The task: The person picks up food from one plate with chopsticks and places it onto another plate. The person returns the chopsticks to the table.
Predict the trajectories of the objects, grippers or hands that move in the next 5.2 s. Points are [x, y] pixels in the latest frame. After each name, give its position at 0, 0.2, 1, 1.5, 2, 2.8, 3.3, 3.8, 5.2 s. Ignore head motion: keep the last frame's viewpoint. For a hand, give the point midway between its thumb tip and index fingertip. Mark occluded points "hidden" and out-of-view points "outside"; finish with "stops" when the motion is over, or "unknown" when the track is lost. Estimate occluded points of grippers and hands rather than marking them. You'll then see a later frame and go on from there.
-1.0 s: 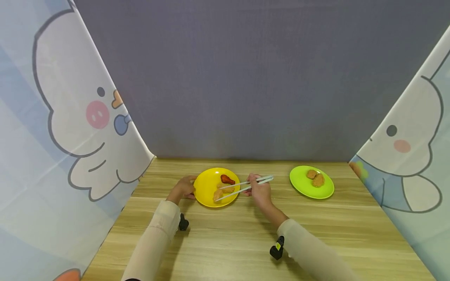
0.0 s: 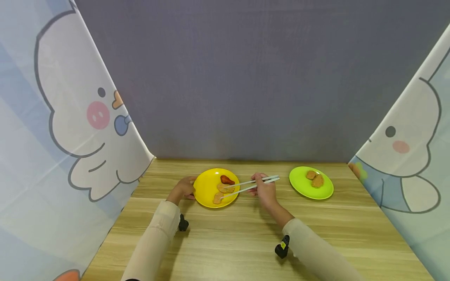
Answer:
pair of pale chopsticks: [252, 184] [256, 182] [292, 172] [317, 167] [330, 170] [337, 174] [335, 174] [335, 174] [329, 171]
small golden chicken nugget: [311, 175] [311, 175] [311, 175] [311, 175] [311, 175] [311, 175] [310, 173] [305, 173] [298, 171]
right hand: [254, 177] [260, 174] [298, 164] [324, 160] [342, 163] [348, 167] [347, 167] [347, 167] [338, 165]

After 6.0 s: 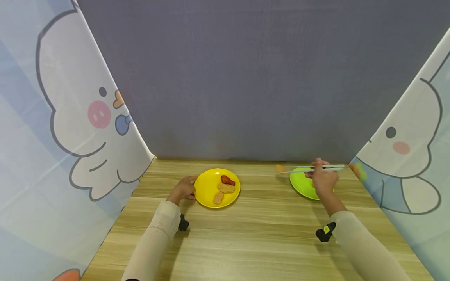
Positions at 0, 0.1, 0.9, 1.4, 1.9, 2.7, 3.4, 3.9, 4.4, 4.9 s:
pair of pale chopsticks: [313, 169] [312, 168] [290, 169] [279, 170] [270, 172] [249, 178] [238, 185] [234, 186] [235, 185] [245, 184]
small golden chicken nugget: [281, 169] [279, 168] [259, 172] [250, 173] [241, 176] [220, 184] [210, 192] stops
right hand: [320, 162] [318, 162] [295, 163] [285, 164] [275, 166] [253, 172] [240, 178] [236, 179] [238, 179] [247, 177]

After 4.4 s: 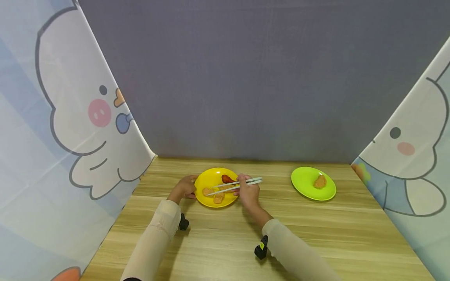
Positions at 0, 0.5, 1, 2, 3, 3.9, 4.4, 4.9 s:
pair of pale chopsticks: [236, 185] [245, 184] [260, 177] [292, 174] [322, 177] [344, 179] [356, 184] [357, 187]
right hand: [238, 178] [248, 177] [265, 172] [300, 168] [331, 171] [357, 173] [372, 178] [375, 182]

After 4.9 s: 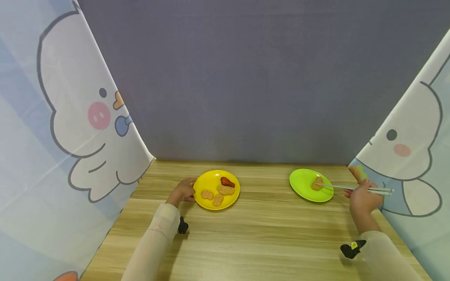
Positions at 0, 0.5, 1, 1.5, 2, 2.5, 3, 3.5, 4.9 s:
pair of pale chopsticks: [354, 188] [347, 186] [346, 186] [342, 184] [340, 184] [341, 179] [334, 177] [321, 175] [294, 171]
tapered golden chicken wing: [318, 183] [316, 183] [313, 183] [310, 184] [310, 184] [305, 178] [299, 174] [287, 173] [261, 171]
right hand: [372, 182] [362, 181] [360, 180] [355, 179] [353, 179] [353, 174] [348, 172] [332, 170] [302, 166]

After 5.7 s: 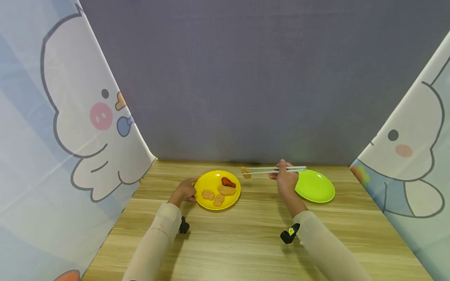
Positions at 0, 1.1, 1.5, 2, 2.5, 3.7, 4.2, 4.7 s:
pair of pale chopsticks: [275, 169] [249, 174] [241, 178] [239, 180] [242, 179] [272, 184] [270, 197] [264, 211]
tapered golden chicken wing: [246, 173] [222, 179] [215, 184] [214, 185] [215, 180] stops
right hand: [281, 164] [253, 168] [244, 172] [243, 174] [246, 173] [270, 181] [263, 200] [258, 219]

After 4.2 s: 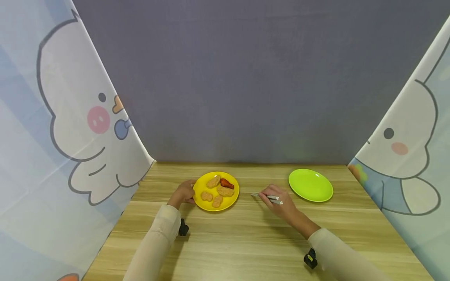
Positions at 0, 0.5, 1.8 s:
pair of pale chopsticks: [267, 197] [261, 211] hidden
right hand: [260, 200] [256, 219] unknown

